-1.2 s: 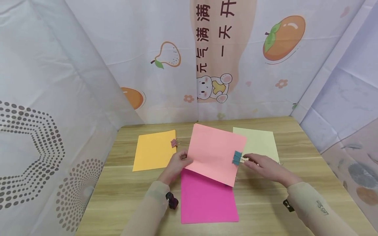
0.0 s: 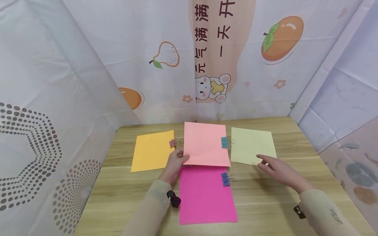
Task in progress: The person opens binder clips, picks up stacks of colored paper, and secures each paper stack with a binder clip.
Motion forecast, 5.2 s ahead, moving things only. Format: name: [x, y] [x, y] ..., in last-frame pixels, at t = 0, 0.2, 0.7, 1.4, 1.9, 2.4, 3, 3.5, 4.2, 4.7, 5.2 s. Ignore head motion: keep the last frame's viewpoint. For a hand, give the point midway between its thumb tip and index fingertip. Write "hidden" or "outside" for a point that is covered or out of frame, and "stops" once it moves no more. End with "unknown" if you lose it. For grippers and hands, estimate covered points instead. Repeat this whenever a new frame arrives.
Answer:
teal binder clip: hidden hidden hidden [275, 171] [275, 171] [275, 171] [275, 171] [275, 171] [274, 173] [271, 171] [267, 169]
left hand: [188, 155] [188, 154] [189, 152] [185, 154] [194, 159] [197, 165] [198, 169] unknown
right hand: [258, 162] [261, 163] [265, 165] [273, 164] [279, 163] [280, 164] [278, 167] [280, 168] [280, 173] [277, 173] [276, 175]

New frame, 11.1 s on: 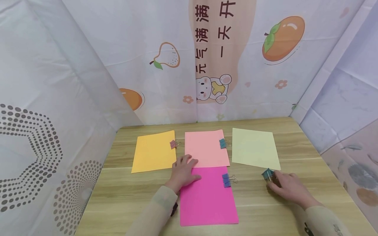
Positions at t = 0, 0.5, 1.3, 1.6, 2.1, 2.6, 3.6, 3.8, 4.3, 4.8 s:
left hand: [198, 171] [198, 170] [199, 166] [208, 162] [227, 162] [241, 166] [241, 167] [239, 162] [240, 163] [242, 161]

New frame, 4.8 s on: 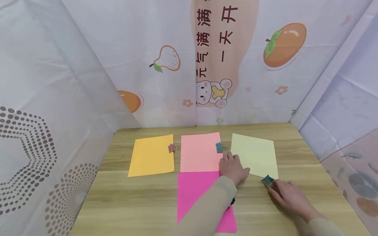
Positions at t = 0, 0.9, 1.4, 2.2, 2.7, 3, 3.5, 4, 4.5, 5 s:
pale green paper stack: [254, 155] [258, 156] [257, 156] [252, 156] [251, 159] [251, 159] [246, 160] [241, 158] [238, 153] [232, 150]
teal binder clip: [268, 181] [267, 182] [267, 183] [265, 182] [264, 183] [264, 183] [263, 182] [262, 180] [261, 177] [260, 171]
left hand: [241, 166] [239, 166] [239, 169] [233, 161] [229, 157] [228, 161] [221, 164] [216, 159] [212, 159] [207, 160]
right hand: [272, 192] [272, 193] [271, 193] [269, 193] [268, 193] [268, 193] [268, 192] [267, 191] [266, 187] [266, 182]

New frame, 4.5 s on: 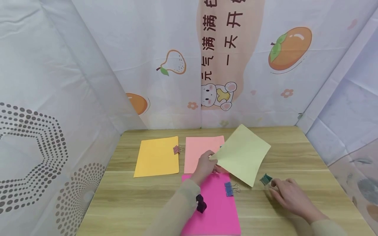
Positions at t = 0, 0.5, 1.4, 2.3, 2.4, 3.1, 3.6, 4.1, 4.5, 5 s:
pale green paper stack: [243, 155] [237, 152] [236, 157] [236, 160] [236, 160] [237, 163] [238, 163] [240, 161] [240, 159] [239, 157]
teal binder clip: [266, 180] [265, 174] [264, 168] [262, 164] [261, 165] [261, 165] [262, 166] [260, 167] [260, 167] [260, 163]
left hand: [216, 161] [212, 162] [208, 163] [208, 164] [208, 164] [209, 165] [209, 165] [211, 166] stops
right hand: [271, 191] [271, 185] [269, 178] [267, 175] [267, 175] [268, 177] [269, 177] [268, 178] [266, 177] [265, 169]

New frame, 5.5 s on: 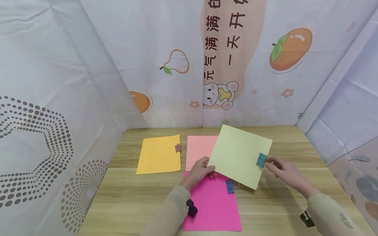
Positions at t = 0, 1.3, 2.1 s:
teal binder clip: [262, 160] [269, 155] hidden
left hand: [214, 168] [204, 169] unknown
right hand: [266, 163] [274, 154] unknown

